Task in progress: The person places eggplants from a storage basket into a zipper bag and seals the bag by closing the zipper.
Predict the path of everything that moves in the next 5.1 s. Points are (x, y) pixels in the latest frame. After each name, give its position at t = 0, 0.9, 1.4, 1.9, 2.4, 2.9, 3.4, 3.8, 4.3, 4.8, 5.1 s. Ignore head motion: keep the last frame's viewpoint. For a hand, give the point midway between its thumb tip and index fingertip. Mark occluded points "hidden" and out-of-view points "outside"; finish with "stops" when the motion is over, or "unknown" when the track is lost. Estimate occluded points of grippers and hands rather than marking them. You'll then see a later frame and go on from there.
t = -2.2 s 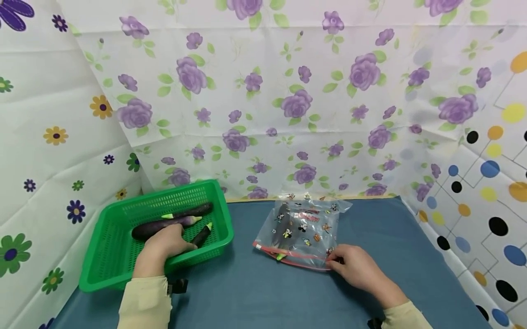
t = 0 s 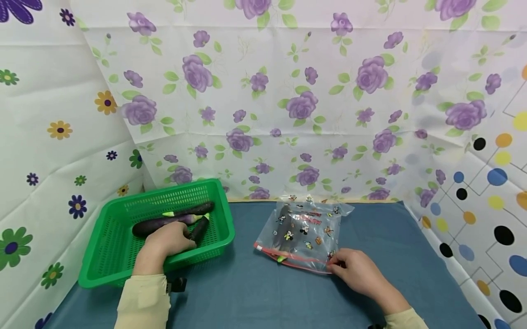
dark eggplant with green stem: (197, 233) (200, 217) (203, 208) (211, 203) (219, 204) (227, 204) (232, 205) (243, 207) (253, 213) (264, 225) (268, 229)
left hand: (190, 243) (200, 221) (203, 214) (210, 208) (218, 207) (226, 209) (232, 209) (241, 211) (250, 219) (260, 230) (264, 235)

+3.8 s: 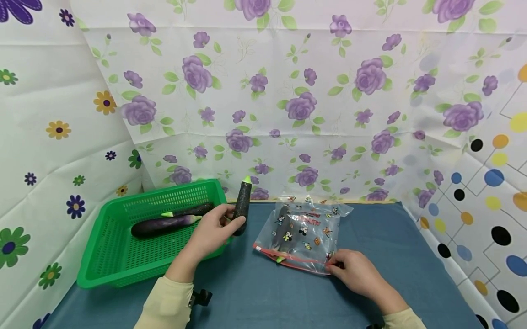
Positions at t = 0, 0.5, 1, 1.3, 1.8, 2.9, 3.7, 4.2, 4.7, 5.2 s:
dark eggplant with green stem: (242, 207) (252, 214) (264, 226) (267, 229) (274, 241) (280, 259) (282, 269) (282, 273) (279, 272) (277, 267)
left hand: (240, 212) (249, 220) (259, 230) (263, 235) (267, 246) (272, 261) (270, 272) (269, 275) (268, 273) (268, 269)

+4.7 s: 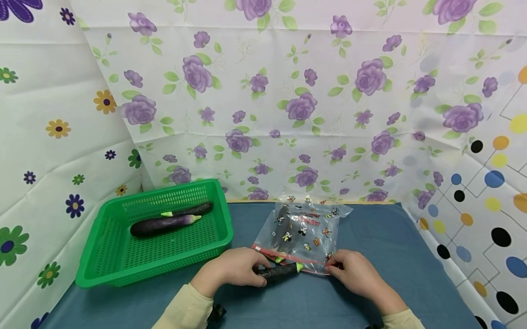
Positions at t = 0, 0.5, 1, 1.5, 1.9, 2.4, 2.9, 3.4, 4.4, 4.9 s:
dark eggplant with green stem: (278, 272) (276, 268) (278, 267) (278, 267) (278, 265) (282, 262) (286, 260) (287, 259) (290, 258) (292, 255)
left hand: (267, 273) (267, 270) (268, 267) (267, 267) (268, 269) (272, 269) (279, 268) stops

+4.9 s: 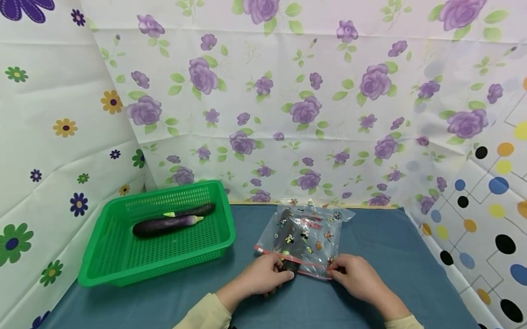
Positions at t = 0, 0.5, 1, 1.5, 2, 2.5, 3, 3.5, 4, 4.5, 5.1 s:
dark eggplant with green stem: (294, 258) (295, 254) (297, 250) (299, 248) (299, 245) stops
left hand: (286, 272) (287, 270) (287, 269) (290, 268) (291, 265) (290, 264) (290, 264) (288, 264) (285, 260) (279, 236) (269, 223)

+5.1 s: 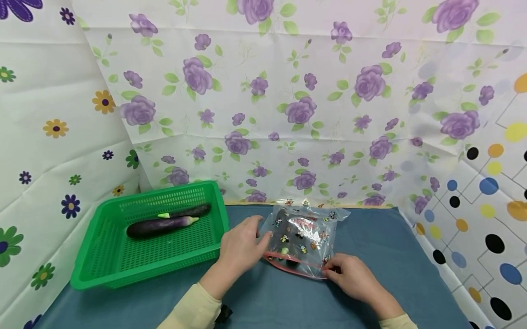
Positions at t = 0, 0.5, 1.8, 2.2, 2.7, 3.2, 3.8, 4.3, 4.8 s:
long purple eggplant: (160, 227) (160, 227) (160, 227) (160, 227) (160, 227) (160, 227) (160, 227) (160, 227) (180, 223)
left hand: (264, 224) (255, 219) (224, 215) (215, 216) (203, 215) (193, 216) (182, 215) (178, 213) (170, 215)

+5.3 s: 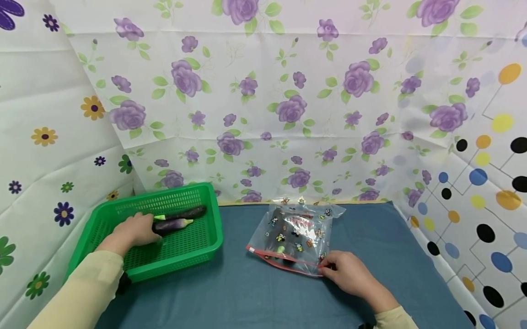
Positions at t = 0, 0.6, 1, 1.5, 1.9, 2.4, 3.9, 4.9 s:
long purple eggplant: (163, 228) (158, 234) (158, 237) (158, 238) (158, 234) (163, 229) (195, 214) (212, 217)
left hand: (158, 228) (151, 241) (152, 239) (153, 239) (155, 238) (162, 232) (198, 219) (214, 222)

